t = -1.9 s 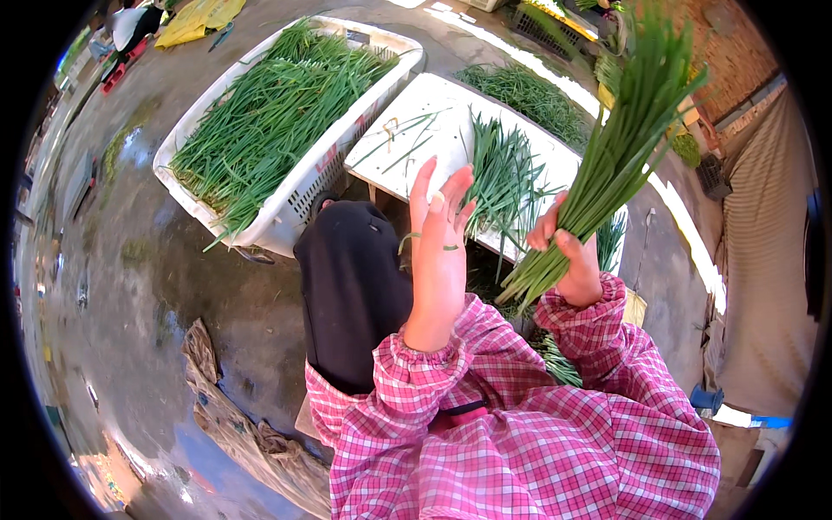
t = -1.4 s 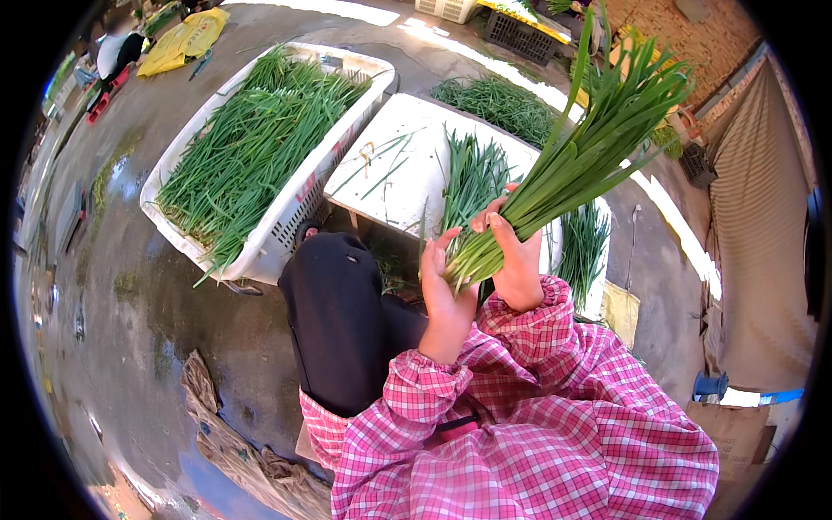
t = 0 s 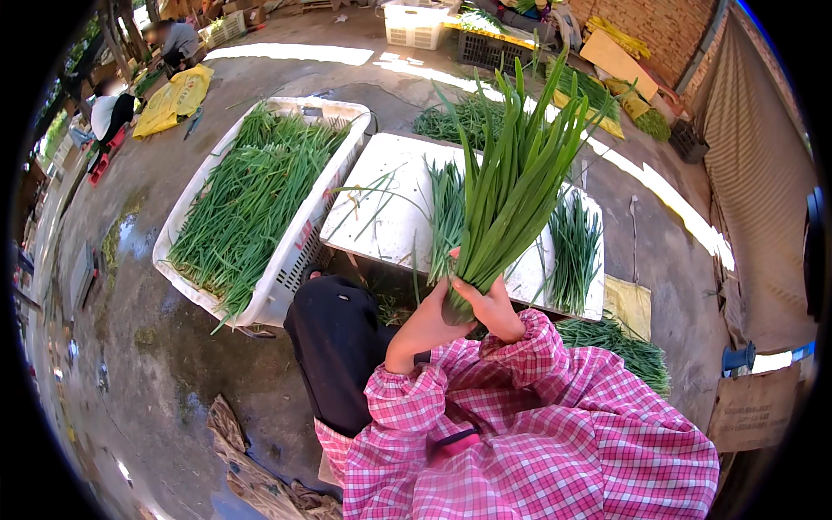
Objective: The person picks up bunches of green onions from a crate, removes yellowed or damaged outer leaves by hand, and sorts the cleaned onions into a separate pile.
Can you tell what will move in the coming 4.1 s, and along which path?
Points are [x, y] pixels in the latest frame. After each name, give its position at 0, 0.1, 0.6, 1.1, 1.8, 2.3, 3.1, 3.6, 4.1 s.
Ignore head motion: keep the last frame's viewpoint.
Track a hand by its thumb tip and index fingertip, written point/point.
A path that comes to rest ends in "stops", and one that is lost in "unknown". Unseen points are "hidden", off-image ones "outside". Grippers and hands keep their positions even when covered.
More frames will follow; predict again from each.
bunch of green onions: [504, 208] [495, 209] [478, 215] [459, 225] [427, 225] [395, 236] [408, 228] [409, 229] [403, 233]
left hand: [471, 327]/[467, 277] [476, 321]/[466, 274] [472, 311]/[470, 282] [476, 325]/[473, 304] [473, 342]/[478, 314] [450, 359]/[466, 333] stops
right hand: [457, 279]/[456, 264] [448, 291]/[446, 279] [444, 312]/[445, 283] [533, 247]/[535, 218] [497, 237]/[498, 223] [539, 241]/[527, 242] [475, 239]/[473, 218] [461, 237]/[469, 207] [500, 221]/[512, 200]

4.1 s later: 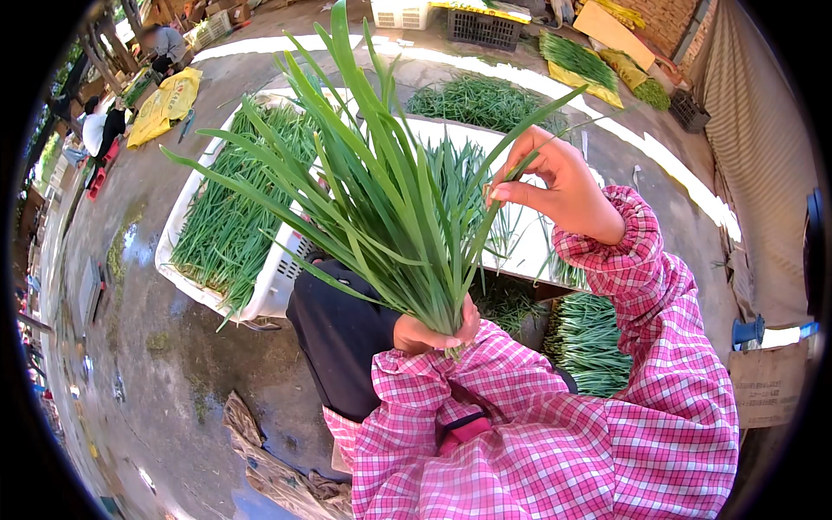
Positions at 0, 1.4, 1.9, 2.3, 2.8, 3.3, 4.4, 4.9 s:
bunch of green onions: [397, 214] [452, 206] [460, 193] [459, 184] [456, 175] [448, 169] [474, 197] [471, 199]
left hand: [457, 345]/[466, 317] [470, 341]/[477, 321] [478, 293]/[475, 276] [472, 286]/[466, 269] [457, 270]/[448, 256] [449, 264]/[436, 250] [437, 264]/[423, 250] [428, 264]/[417, 250]
right hand: [496, 195]/[508, 172] [556, 187]/[548, 186] [579, 288]/[556, 259] [489, 205]/[500, 203] [558, 216]/[539, 207] [567, 190]/[558, 185] [520, 189]/[517, 180] [504, 160]/[488, 150]

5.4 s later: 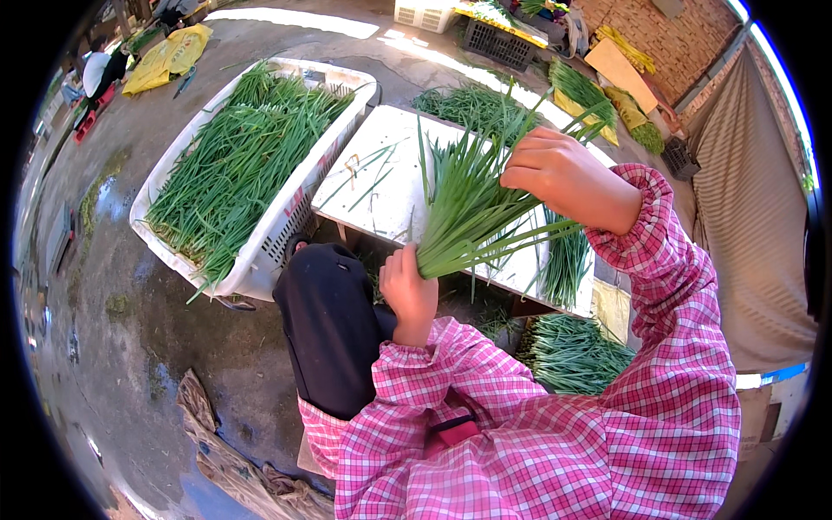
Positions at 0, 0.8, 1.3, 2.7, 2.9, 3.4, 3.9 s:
bunch of green onions: [478, 205] [479, 205] [501, 230] [507, 244] [501, 247] [501, 243] [501, 234]
right hand: [528, 187]/[517, 181] [571, 147]/[564, 136] [563, 91]/[545, 102] [616, 113]/[604, 116] [631, 153]/[616, 139] [579, 211]/[569, 182] [582, 178]/[577, 161]

